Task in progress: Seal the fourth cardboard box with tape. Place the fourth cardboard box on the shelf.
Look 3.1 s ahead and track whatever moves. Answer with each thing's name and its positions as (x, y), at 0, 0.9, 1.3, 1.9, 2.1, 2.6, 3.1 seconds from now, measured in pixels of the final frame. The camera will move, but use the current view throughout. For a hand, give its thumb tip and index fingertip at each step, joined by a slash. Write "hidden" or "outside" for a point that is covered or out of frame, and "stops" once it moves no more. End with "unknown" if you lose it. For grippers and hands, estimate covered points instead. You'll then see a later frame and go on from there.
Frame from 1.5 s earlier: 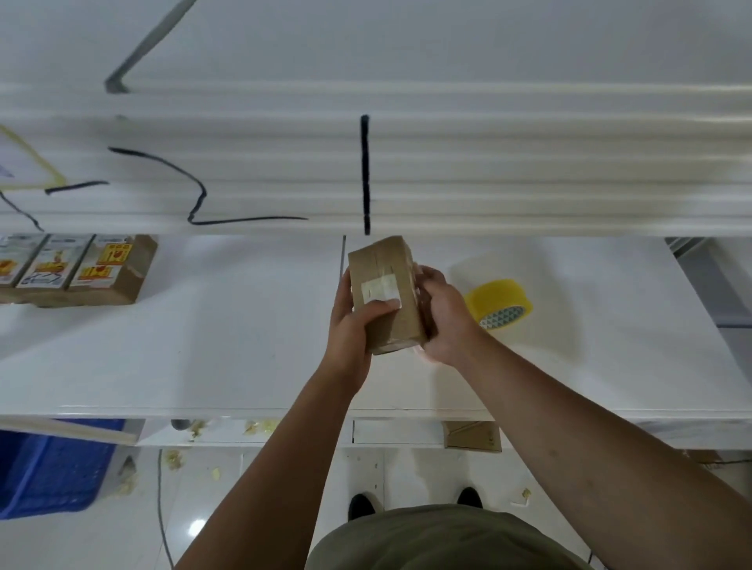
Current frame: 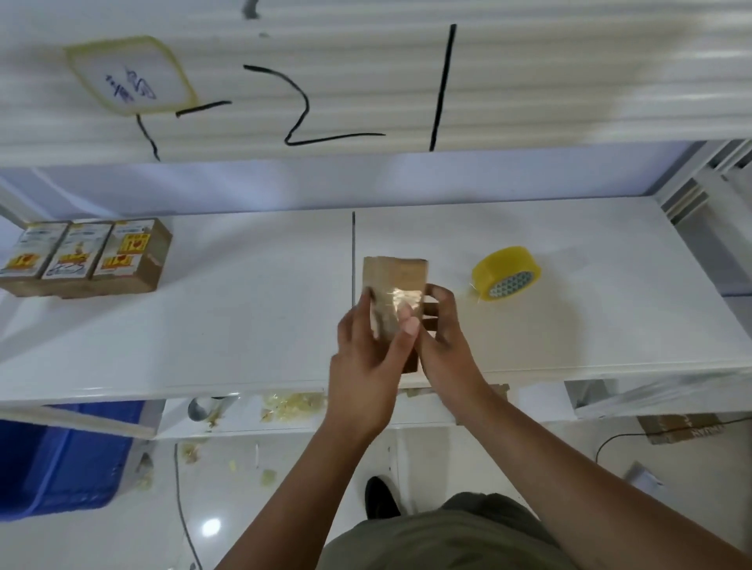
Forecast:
small labeled cardboard box: (395, 306) (357, 337) (236, 331) (134, 299) (146, 287) (165, 261) (158, 253)
left hand: (406, 319)/(374, 283) (319, 354)/(318, 333) (215, 353)/(211, 335) (115, 316)/(126, 298) (126, 301)/(136, 288) (155, 283)/(155, 304) (147, 283)/(138, 303)
right hand: (402, 305)/(412, 291) (370, 376)/(382, 315) (251, 343)/(269, 322) (154, 308)/(170, 299) (160, 296)/(180, 287) (175, 274)/(200, 268) (180, 268)/(200, 258)

